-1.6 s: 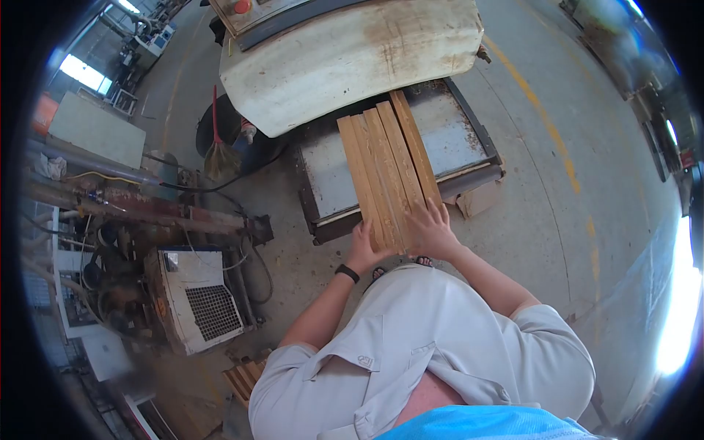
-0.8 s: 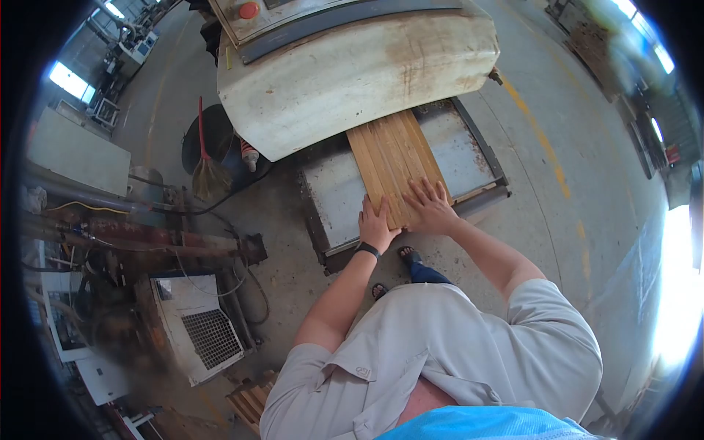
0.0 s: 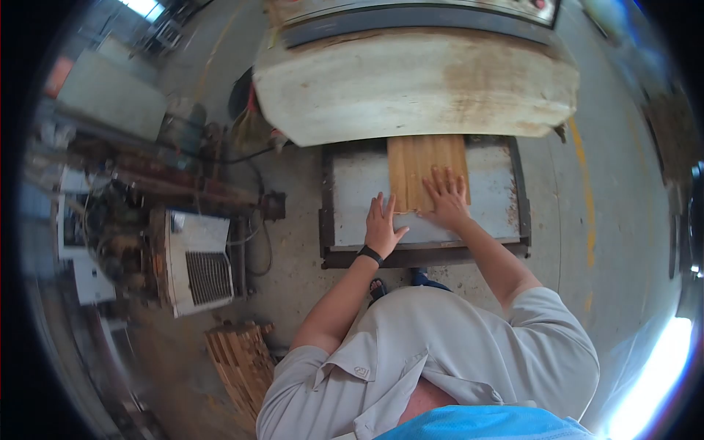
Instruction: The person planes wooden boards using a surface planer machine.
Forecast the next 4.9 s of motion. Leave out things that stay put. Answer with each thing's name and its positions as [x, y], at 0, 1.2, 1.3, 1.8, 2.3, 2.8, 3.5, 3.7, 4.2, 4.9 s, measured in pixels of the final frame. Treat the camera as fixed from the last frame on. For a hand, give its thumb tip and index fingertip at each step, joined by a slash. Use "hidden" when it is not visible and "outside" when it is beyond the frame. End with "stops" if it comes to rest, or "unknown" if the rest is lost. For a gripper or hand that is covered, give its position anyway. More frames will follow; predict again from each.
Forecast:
bunch of wooden boards: [427, 173] [352, 246] hidden hidden hidden hidden hidden hidden hidden hidden
left hand: [406, 229]/[393, 196] [290, 379]/[287, 376] [288, 384]/[284, 381] [264, 396]/[265, 397] [266, 405]/[263, 406] [261, 400]/[248, 398] [257, 391]/[250, 388] [255, 385]/[246, 384] [257, 385]/[265, 385] [254, 376]/[261, 374]
right hand: [420, 216]/[424, 179] [307, 316]/[297, 309] [311, 313]/[303, 306] [250, 335]/[248, 331] [240, 365]/[234, 363] [244, 361]/[237, 361] [231, 359]/[225, 358] [237, 370]/[232, 369] [233, 361]/[229, 357] [230, 369]/[228, 370]

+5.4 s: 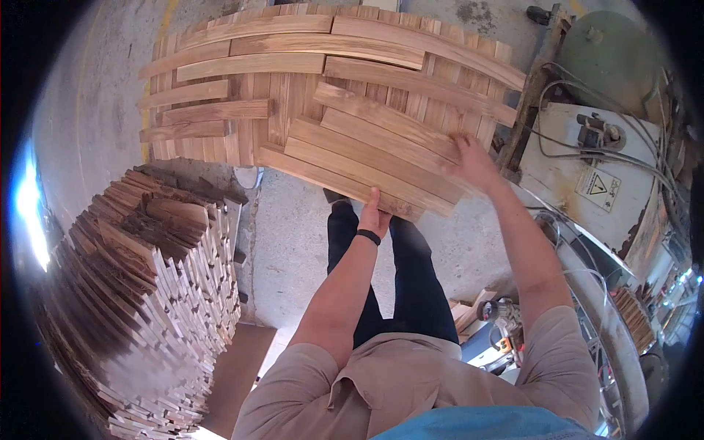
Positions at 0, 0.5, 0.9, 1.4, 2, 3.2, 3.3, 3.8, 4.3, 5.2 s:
bunch of five wooden boards: [376, 153] [370, 159] [358, 170] [354, 176] [374, 228] [438, 420] [436, 423] [443, 416] [455, 401] [459, 401]
left hand: [374, 188]/[379, 185] [375, 197]/[376, 193] [353, 208]/[352, 199] [339, 213]/[338, 203] [336, 260]/[341, 242] [430, 430]/[432, 422] [429, 432]/[431, 425] [451, 422]/[449, 418] [459, 409]/[462, 402] [462, 409]/[474, 408]
right hand: [451, 168]/[459, 139] [432, 183]/[447, 152] [412, 202]/[432, 187] [403, 212]/[406, 204] [407, 295]/[423, 241] outside outside [425, 434]/[429, 427] [437, 421]/[437, 416] [433, 416]/[434, 413]

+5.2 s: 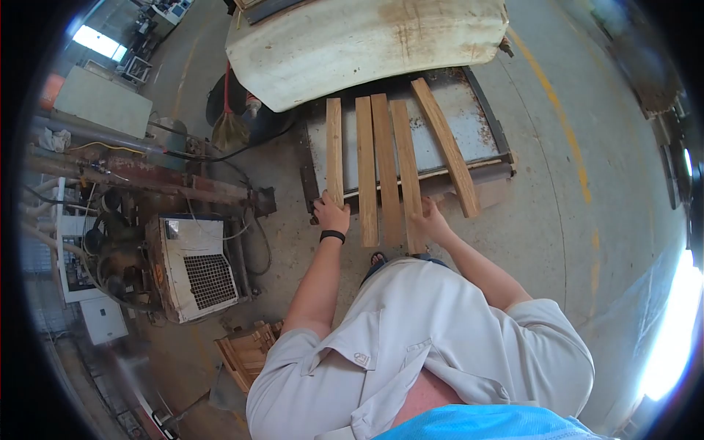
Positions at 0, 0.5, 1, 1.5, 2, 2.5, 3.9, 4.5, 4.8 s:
bunch of five wooden boards: [387, 163] [383, 167] [378, 170] [373, 172] [372, 170] [381, 142] [378, 95] [363, 116] [370, 132]
left hand: [345, 206]/[324, 192] [376, 220]/[358, 202] [375, 219]/[366, 214] [368, 221]/[357, 198] [346, 220]/[335, 198] [368, 191]/[358, 172] [312, 210]/[306, 208] [360, 349]/[362, 348] [359, 373]/[360, 373]
right hand: [417, 213]/[423, 199] [425, 197]/[430, 194] [397, 210]/[395, 205] [389, 208]/[397, 201] [443, 208]/[453, 199] [427, 181]/[434, 169] [382, 152]/[374, 125] [377, 132]/[369, 106] [309, 179]/[302, 160]

